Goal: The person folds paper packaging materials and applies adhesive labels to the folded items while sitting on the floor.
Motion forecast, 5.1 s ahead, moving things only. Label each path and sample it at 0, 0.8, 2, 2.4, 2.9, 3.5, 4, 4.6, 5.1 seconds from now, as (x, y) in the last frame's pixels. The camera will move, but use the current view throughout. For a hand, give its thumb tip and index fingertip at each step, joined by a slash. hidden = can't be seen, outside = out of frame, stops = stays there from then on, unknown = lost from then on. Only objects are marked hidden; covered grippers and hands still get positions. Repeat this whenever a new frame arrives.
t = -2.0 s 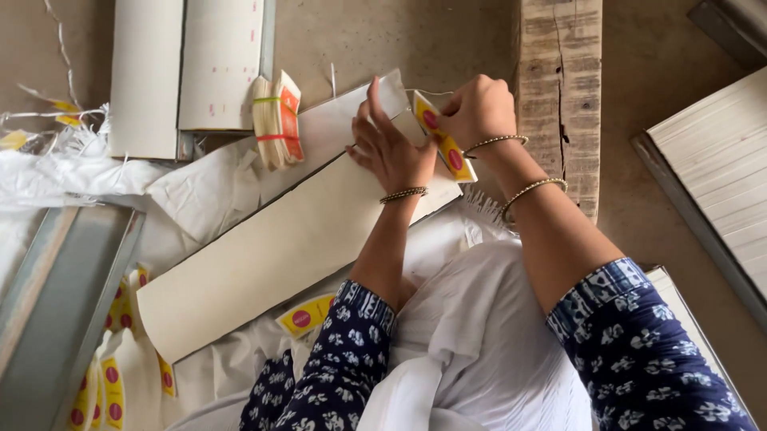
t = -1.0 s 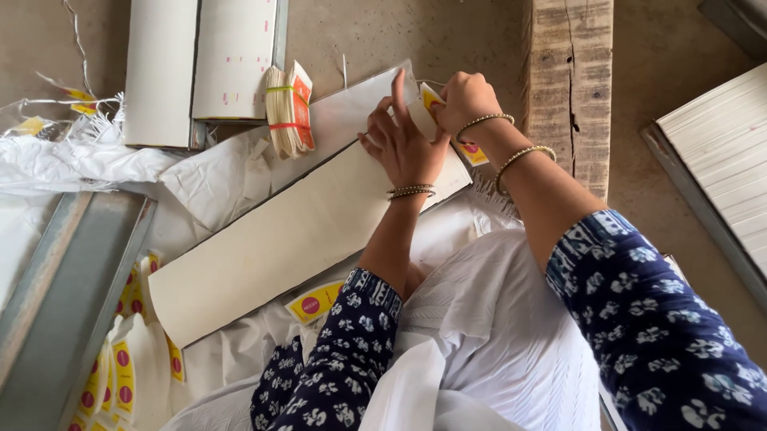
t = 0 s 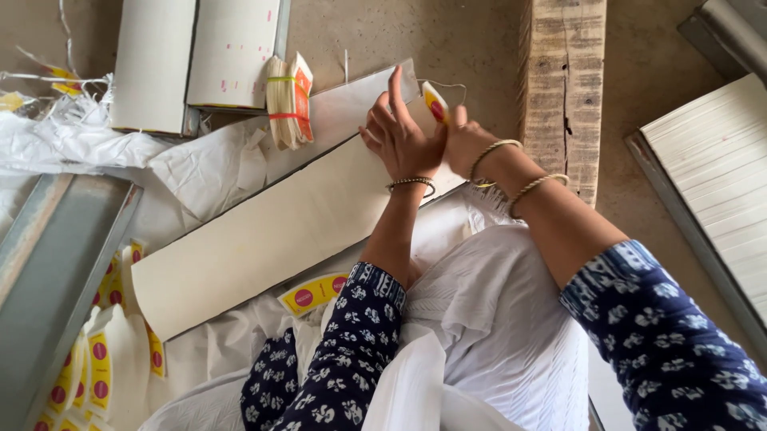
thin stack of yellow cup blanks: (443, 117) (449, 126) (458, 130) (461, 134) (456, 126) (455, 129) (453, 132) (461, 135) (452, 133)
left hand: (452, 117)/(395, 72) (446, 122)/(395, 70) (447, 114)/(395, 60) (445, 112)/(387, 60) (442, 111)/(388, 54) (442, 113)/(388, 55) (445, 115)/(384, 55) stops
right hand: (456, 158)/(463, 125) (452, 151)/(473, 154) (443, 94)/(449, 90) (435, 101)/(439, 98) (469, 141)/(475, 135) (468, 155)/(472, 148) (438, 97)/(452, 97) (438, 101)/(448, 90) (470, 152)/(479, 150)

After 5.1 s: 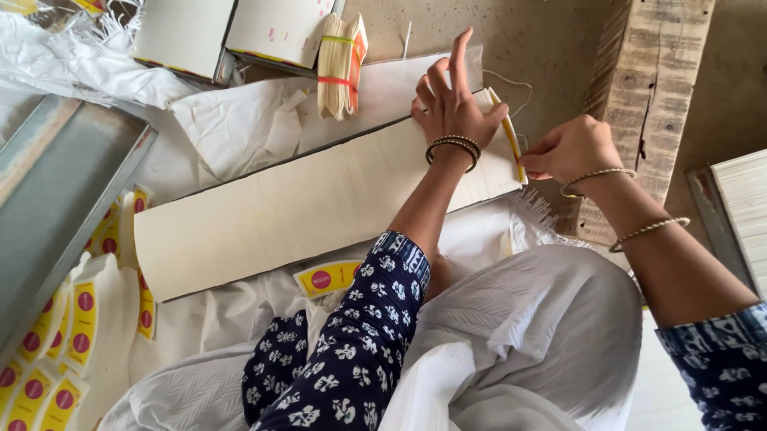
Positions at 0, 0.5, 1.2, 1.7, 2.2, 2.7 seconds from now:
left hand: (503, 111)/(466, 32) (504, 109)/(467, 29) (498, 113)/(463, 35) (387, 202)/(385, 178) (327, 238)/(328, 218) (345, 125)/(322, 108)
right hand: (526, 161)/(534, 161) (524, 165)/(529, 164) (512, 123)/(518, 121) (535, 155)/(542, 142) outside (428, 165)/(421, 161)

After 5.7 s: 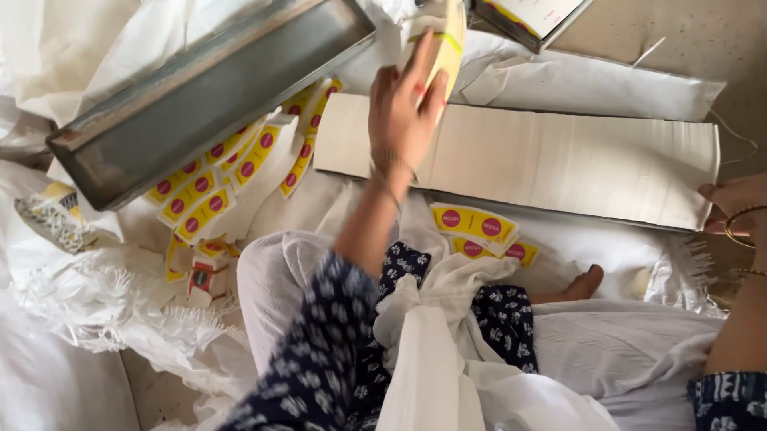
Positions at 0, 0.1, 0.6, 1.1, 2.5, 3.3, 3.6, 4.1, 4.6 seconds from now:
long metal tray packed with paper cup blanks: (515, 162) (517, 157) (519, 159) (531, 154) (566, 144) (566, 144) (566, 144) (514, 171) (503, 164)
rubber-banded bundle of orange cup blanks: (436, 54) (460, 107) (510, 71) (583, 120) (759, 115) outside (743, 86) (628, 77) (628, 77)
left hand: (447, 101)/(434, 73) (458, 126)/(454, 87) (515, 116)/(510, 75) (598, 138)/(606, 94) outside outside (745, 116)/(739, 92) (335, 139)/(315, 120) (303, 128)/(303, 131)
right hand: (717, 187)/(716, 194) (711, 185)/(711, 189) (703, 191)/(708, 199) (716, 195)/(715, 192) outside outside outside (667, 179)/(713, 196) (728, 190)/(745, 186)

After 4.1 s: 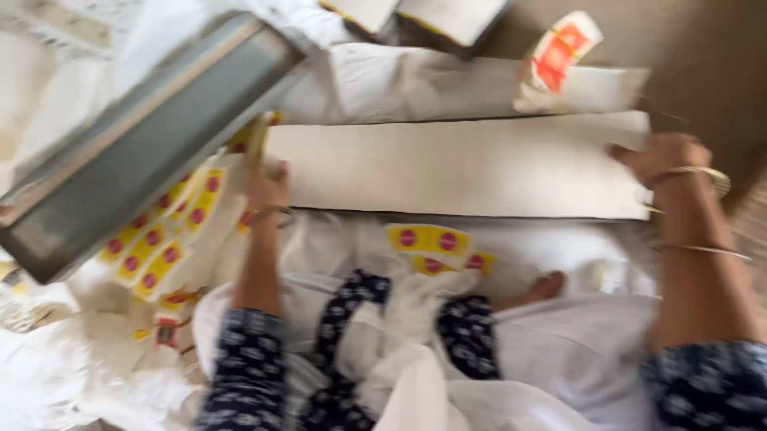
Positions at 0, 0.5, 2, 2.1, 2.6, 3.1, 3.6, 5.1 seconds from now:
long metal tray packed with paper cup blanks: (458, 168) (445, 163) (449, 160) (449, 157) (460, 163) (447, 156) stops
yellow cup blank with pink circles: (428, 238) (428, 238) (428, 238) (428, 238) (428, 238) (428, 238) (428, 238) (692, 403)
left hand: (281, 163)/(258, 146) (242, 158)/(245, 159) (272, 146)/(260, 156) (278, 146)/(262, 155) (657, 123)/(649, 81) (666, 115)/(665, 48) (439, 271)/(447, 232) (446, 255)/(459, 231)
right hand: (607, 150)/(653, 159) (663, 153)/(678, 147) (634, 174)/(662, 149) (636, 168)/(661, 156) (673, 151)/(680, 156) (662, 160)/(673, 158) (599, 151)/(603, 148) outside

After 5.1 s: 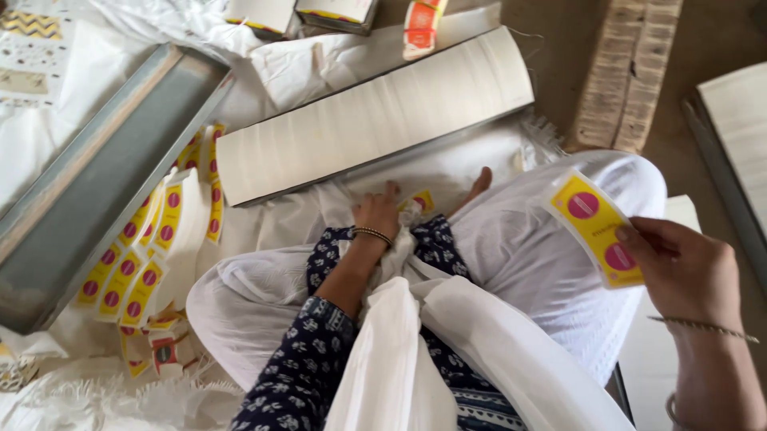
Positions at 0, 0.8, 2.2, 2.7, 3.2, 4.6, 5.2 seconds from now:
yellow cup blank with pink circles: (598, 230) (614, 218) hidden hidden (404, 163) (404, 237) (537, 238)
left hand: (393, 208)/(397, 184) (567, 136)/(592, 119) (195, 386)/(168, 383) (258, 346)/(217, 341) (253, 260)/(232, 251) (258, 257)/(253, 245) (503, 225)/(505, 206)

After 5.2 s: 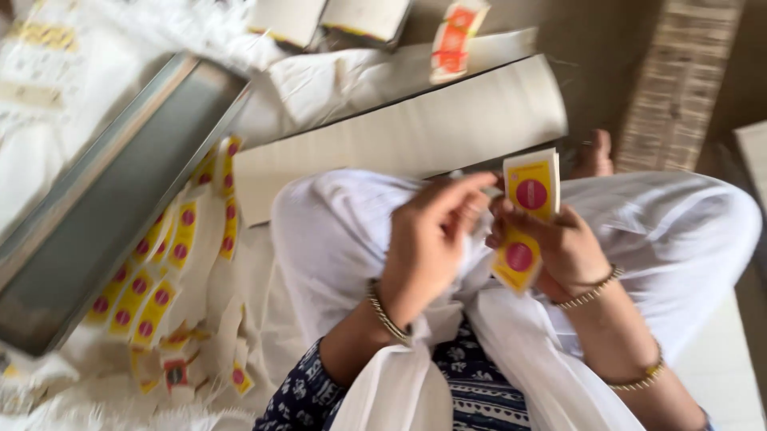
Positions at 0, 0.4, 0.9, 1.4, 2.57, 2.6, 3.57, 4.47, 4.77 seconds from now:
yellow cup blank with pink circles: (525, 223) (667, 250) (656, 223) (669, 247) (698, 230) (699, 229) hidden (543, 82) (543, 88)
left hand: (485, 201)/(488, 183) (655, 233)/(663, 235) (627, 226)/(645, 166) (639, 213)/(650, 210) (635, 214)/(681, 176) (640, 223)/(688, 180) (530, 32)/outside (547, 70)/(516, 3) (544, 70)/(521, 6)
right hand: (532, 200)/(498, 184) (666, 266)/(685, 262) (661, 239)/(681, 232) (702, 278)/(718, 265) (706, 253)/(715, 237) (707, 251)/(716, 233) unknown

